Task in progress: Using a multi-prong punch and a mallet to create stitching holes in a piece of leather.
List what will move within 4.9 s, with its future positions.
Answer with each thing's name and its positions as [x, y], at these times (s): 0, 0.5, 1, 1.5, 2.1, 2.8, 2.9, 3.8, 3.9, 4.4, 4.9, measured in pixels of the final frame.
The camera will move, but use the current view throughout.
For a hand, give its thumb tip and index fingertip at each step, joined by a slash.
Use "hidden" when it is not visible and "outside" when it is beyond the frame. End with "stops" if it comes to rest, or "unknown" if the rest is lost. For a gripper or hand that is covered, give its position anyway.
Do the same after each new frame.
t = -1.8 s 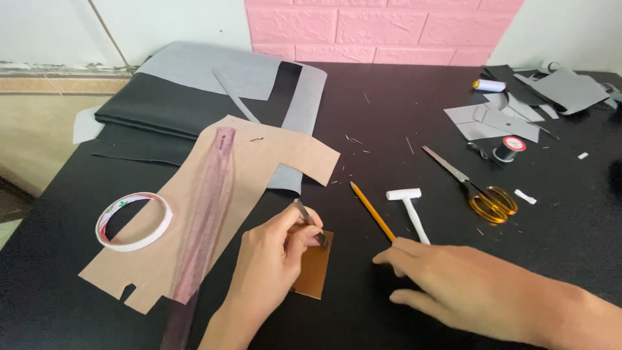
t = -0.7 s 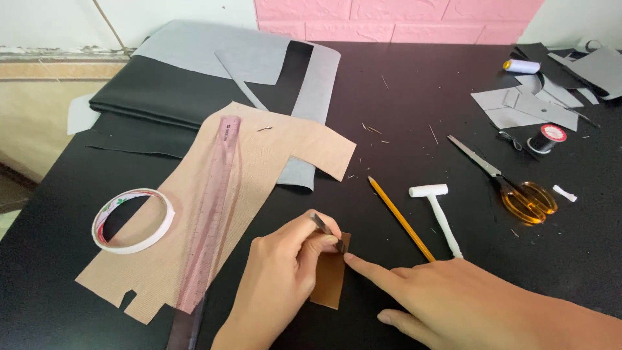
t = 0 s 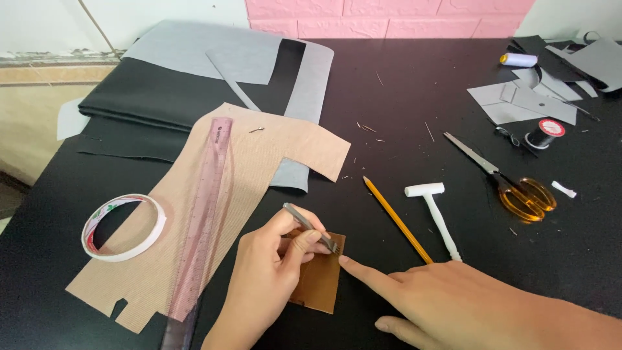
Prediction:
metal multi-prong punch: [310, 227] [312, 227] [319, 229] [327, 234] [336, 232] [332, 232] [334, 235] [328, 228] [331, 230] [345, 234] [340, 231]
left hand: [317, 229]/[322, 235] [317, 230]/[324, 234] [322, 233]/[325, 239] [319, 235]/[329, 247] [327, 235]/[329, 252] [329, 238]/[336, 244] [331, 240]/[336, 247] [327, 234]/[330, 241] [330, 234]/[329, 244] [343, 240]/[341, 245] [336, 239]/[336, 248]
right hand: [378, 327]/[343, 261] [381, 325]/[338, 258] [376, 327]/[344, 261] outside/[355, 288] [385, 349]/[366, 320] [437, 298]/[459, 325] [438, 300]/[461, 327] outside outside [441, 249]/[478, 278] [454, 231]/[485, 254]

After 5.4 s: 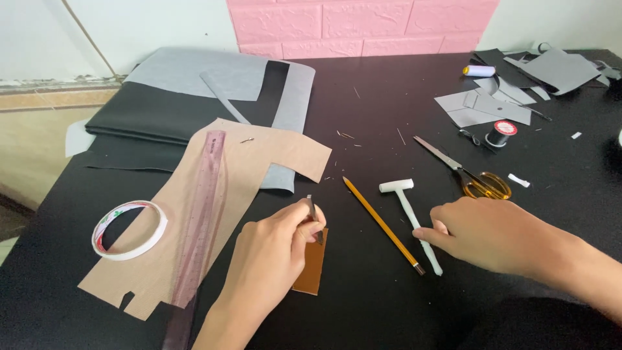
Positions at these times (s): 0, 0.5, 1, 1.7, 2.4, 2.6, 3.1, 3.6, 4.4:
white plastic mallet: [412, 216] [413, 212] [403, 150] [385, 171] [365, 242] [417, 136] [435, 123] [384, 190] [437, 124]
metal multi-prong punch: [315, 218] [323, 214] [327, 221] [324, 218] [326, 216] [323, 218] [326, 219] [328, 217] [320, 220]
right hand: [420, 231]/[456, 246] [436, 236]/[462, 241] [438, 184]/[458, 201] [431, 203]/[459, 238] [422, 253]/[437, 265] [460, 201]/[457, 224] [478, 186]/[479, 222] [445, 231]/[455, 241] [476, 181]/[482, 227]

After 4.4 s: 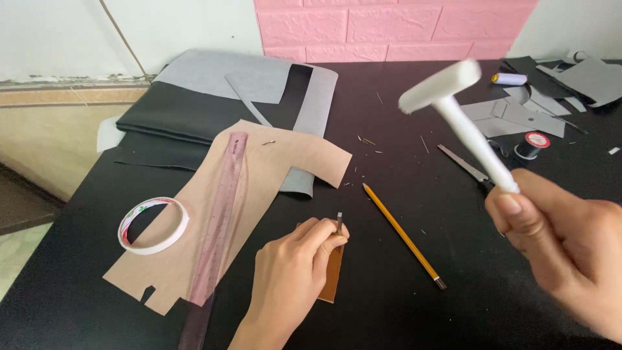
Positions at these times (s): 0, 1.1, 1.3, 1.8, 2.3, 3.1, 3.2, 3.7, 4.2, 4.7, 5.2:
white plastic mallet: [469, 135] [462, 136] [469, 130] [417, 176] [457, 143] [422, 183] [459, 149] [427, 167] [434, 180] [398, 221] [427, 179]
metal multi-prong punch: [339, 227] [329, 230] [322, 226] [336, 228] [344, 226] stops
small brown leather piece: [328, 271] [328, 271] [328, 271] [328, 271] [336, 254] stops
left hand: [338, 237]/[337, 239] [329, 232]/[329, 234] [323, 229]/[320, 225] [338, 231]/[336, 234] [343, 228]/[343, 234] [343, 229]/[341, 229] [343, 229]/[343, 229] [347, 229]/[346, 233] [343, 230]/[345, 230] [348, 230]/[346, 235] [344, 231]/[346, 236]
right hand: [510, 197]/[514, 245] [510, 190]/[506, 236] [514, 188]/[505, 233] [471, 221]/[483, 258] [502, 205]/[507, 248] [483, 240]/[483, 254] [503, 225]/[506, 262] [485, 229]/[506, 257] [497, 240]/[502, 260] [459, 266]/[475, 259] [480, 242]/[495, 246]

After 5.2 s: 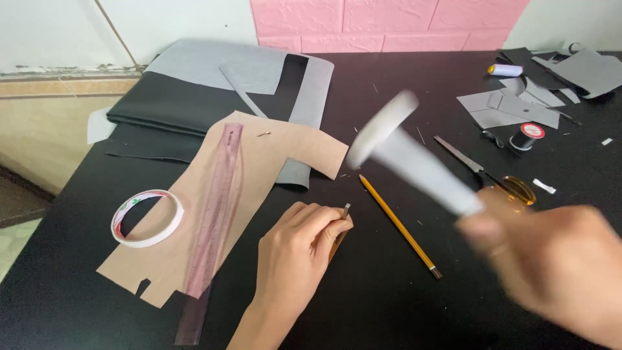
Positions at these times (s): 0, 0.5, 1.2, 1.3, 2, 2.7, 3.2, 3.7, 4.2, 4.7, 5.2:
white plastic mallet: [424, 168] [445, 151] [395, 196] [419, 164] [398, 192] [388, 196] [430, 155] [443, 142] [447, 137] [436, 148] [431, 152]
metal multi-prong punch: [345, 215] [345, 214] [342, 213] [340, 214] [338, 219] [339, 220] [336, 221] [327, 219] [328, 230] [327, 232] [336, 230]
small brown leather piece: [335, 245] [335, 245] [335, 245] [335, 245] [335, 245] [335, 245] [335, 245] [335, 245] [354, 267] [348, 269] [323, 229]
left hand: [341, 220]/[343, 225] [341, 220]/[343, 220] [342, 221]/[341, 223] [341, 221]/[342, 221] [339, 223]/[342, 224] [339, 223]/[340, 227] [339, 228]/[338, 223] [330, 224]/[333, 217] [336, 227]/[334, 233] [338, 228]/[335, 232] [335, 229]/[344, 229]
right hand: [476, 230]/[490, 234] [500, 221]/[494, 250] [456, 248]/[471, 250] [473, 233]/[482, 248] [464, 244]/[469, 242] [455, 247]/[456, 247] [493, 217]/[495, 251] [501, 196]/[514, 250] [506, 195]/[512, 246] [496, 202]/[503, 250] [492, 201]/[502, 251]

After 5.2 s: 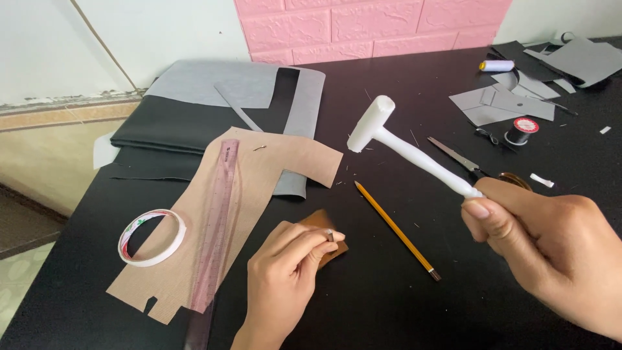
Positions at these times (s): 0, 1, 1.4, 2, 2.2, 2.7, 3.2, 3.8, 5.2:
white plastic mallet: [416, 157] [386, 203] [389, 200] [369, 214] [354, 198] [355, 207] [363, 213] [387, 181] [420, 171]
metal multi-prong punch: [329, 239] [330, 236] [320, 235] [322, 236] [325, 238] [324, 238] [328, 241] [335, 239] [342, 231]
left hand: [328, 238]/[337, 238] [330, 238]/[338, 235] [321, 235]/[328, 241] [324, 239]/[329, 239] [325, 239]/[330, 241] [325, 239]/[327, 241] [327, 240]/[334, 238] [334, 242]/[340, 242] [341, 239]/[340, 238]
right hand: [477, 203]/[492, 251] [451, 232]/[478, 262] [452, 229]/[472, 263] [435, 244]/[447, 273] [424, 240]/[438, 264] [425, 245]/[438, 264] [431, 247]/[444, 252] [451, 225]/[471, 258] [478, 227]/[488, 257]

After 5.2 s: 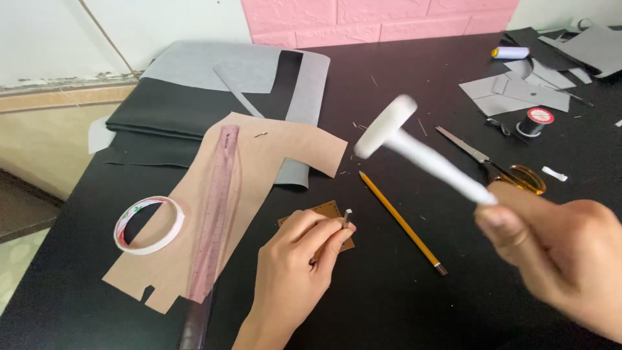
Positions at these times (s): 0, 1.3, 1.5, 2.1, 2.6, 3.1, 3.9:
white plastic mallet: [431, 160] [427, 150] [427, 150] [423, 155] [422, 157] stops
metal multi-prong punch: [346, 223] [312, 232] [309, 231] [287, 245] [294, 250] [297, 232] [300, 233]
small brown leather piece: [318, 231] [319, 280] stops
left hand: [345, 231]/[344, 229] [318, 238]/[310, 245] [314, 236]/[313, 234] [285, 243]/[298, 241] [299, 252]/[303, 246] [297, 234]/[307, 230] [300, 235]/[310, 232]
right hand: [492, 221]/[499, 252] [478, 187]/[496, 240] [477, 186]/[490, 239] [475, 187]/[496, 244] stops

